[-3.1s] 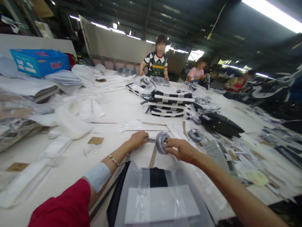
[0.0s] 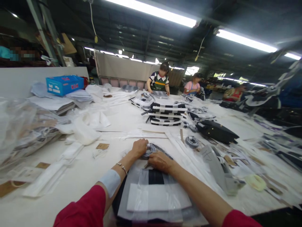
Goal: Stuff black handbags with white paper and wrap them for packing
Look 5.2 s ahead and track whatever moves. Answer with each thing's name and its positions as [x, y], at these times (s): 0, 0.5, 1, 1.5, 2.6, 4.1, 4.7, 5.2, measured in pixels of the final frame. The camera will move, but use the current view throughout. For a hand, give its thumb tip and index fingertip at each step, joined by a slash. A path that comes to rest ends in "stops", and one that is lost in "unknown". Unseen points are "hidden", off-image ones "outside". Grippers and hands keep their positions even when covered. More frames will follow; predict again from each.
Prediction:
coiled grey strap: [150, 151] [150, 151] [150, 151] [149, 151] [148, 152] [151, 154] [152, 156] [156, 159]
narrow paper strip: [148, 165] [159, 147] [156, 152] [154, 150] [148, 142] [148, 140] [151, 145] [152, 148]
left hand: [147, 147]/[147, 145] [147, 147]/[148, 144] [147, 146]/[148, 144] [148, 146]/[149, 144] [146, 144]/[147, 141] [152, 143]/[150, 145] [152, 149]/[151, 148] [155, 159]/[154, 152]
right hand: [151, 163]/[151, 166] [158, 148]/[158, 148] [154, 151]/[154, 151] [154, 152]/[153, 153] [153, 147]/[148, 145] [152, 146]/[151, 148] [153, 149]/[155, 150] [157, 150]/[156, 151]

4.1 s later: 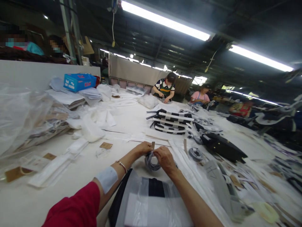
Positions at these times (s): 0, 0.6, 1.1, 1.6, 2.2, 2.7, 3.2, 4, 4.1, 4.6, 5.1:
coiled grey strap: [153, 161] [154, 163] [158, 167] [155, 168] [156, 168] [154, 167] [154, 170] [152, 167] [152, 167] [150, 161] [150, 162]
narrow paper strip: [153, 146] [155, 151] [156, 155] [155, 158] [155, 157] [155, 159] [158, 164] [156, 160] [156, 160] [155, 156] [153, 156]
left hand: [155, 149]/[152, 152] [155, 156]/[154, 154] [157, 167]/[156, 159] [153, 163]/[155, 161] [154, 162]/[157, 153] [155, 167]/[157, 155] [158, 169]/[156, 164] [156, 164]/[154, 161] [156, 163]/[154, 161] [153, 157]/[152, 157] unknown
right hand: [155, 152]/[154, 155] [156, 156]/[158, 157] [159, 157]/[159, 158] [159, 157]/[159, 159] [157, 158]/[157, 156] [156, 161]/[158, 159] [157, 166]/[160, 162] [158, 161]/[155, 161] [158, 160]/[155, 160] [157, 156]/[152, 156] [149, 167]/[150, 152]

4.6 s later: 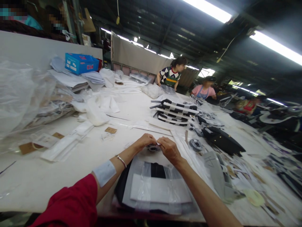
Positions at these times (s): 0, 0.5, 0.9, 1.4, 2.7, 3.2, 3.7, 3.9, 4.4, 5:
narrow paper strip: [158, 143] [156, 143] [154, 143] [151, 142] hidden hidden hidden hidden hidden hidden
right hand: [160, 143]/[155, 142] [152, 152]/[153, 139] [157, 141]/[154, 139] [152, 142]/[151, 142] [240, 180]/[239, 185] [238, 183]/[239, 187] [240, 200]/[243, 208] [246, 216]/[250, 223] [158, 142]/[162, 138] [152, 144]/[155, 141]

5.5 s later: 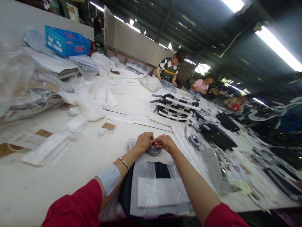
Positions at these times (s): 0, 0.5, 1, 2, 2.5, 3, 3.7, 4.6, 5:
black handbag in white wrapping: [157, 187] [157, 187] [157, 187] [157, 187] [157, 187] [157, 187] [162, 183] stops
left hand: [152, 141]/[152, 141] [152, 141]/[153, 141] [151, 141]/[152, 140] [133, 134]/[134, 131] [136, 147]/[136, 147] [135, 153]/[130, 154] [145, 219]/[150, 174] [145, 208]/[151, 181] [139, 205]/[144, 173]
right hand: [155, 140]/[157, 139] [154, 142]/[155, 142] [154, 141]/[154, 139] [157, 140]/[153, 137] [157, 140]/[154, 133] [205, 174]/[203, 168] [183, 224]/[183, 177] [183, 214]/[187, 201] [197, 185]/[193, 180]

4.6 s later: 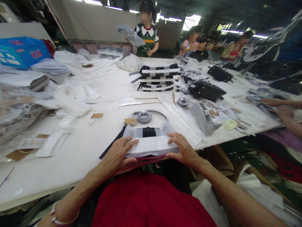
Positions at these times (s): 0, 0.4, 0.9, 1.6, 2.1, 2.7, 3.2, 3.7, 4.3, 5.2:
black handbag in white wrapping: [150, 142] [151, 141] [149, 142] [151, 139] [150, 140] [148, 141] [149, 141] [155, 140] [155, 139] [173, 131]
left hand: [135, 158]/[137, 141] [128, 156]/[129, 138] [171, 160]/[167, 137] [167, 158]/[173, 141] [153, 159]/[152, 138] [158, 161]/[155, 139] [175, 152]/[172, 137] [173, 147]/[170, 136] [147, 161]/[145, 138] unknown
right hand: [167, 154]/[169, 144] [177, 133]/[176, 131] [171, 129]/[178, 134] [169, 127]/[175, 132] [168, 140]/[170, 130] [171, 144]/[170, 137] [176, 151]/[178, 143] [180, 148]/[178, 150] [169, 158]/[165, 143] [151, 140]/[155, 132]

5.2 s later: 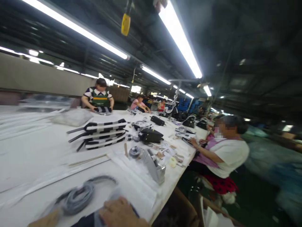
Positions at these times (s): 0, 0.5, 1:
right hand: outside/[100, 218] outside/[99, 211] outside/[99, 211]

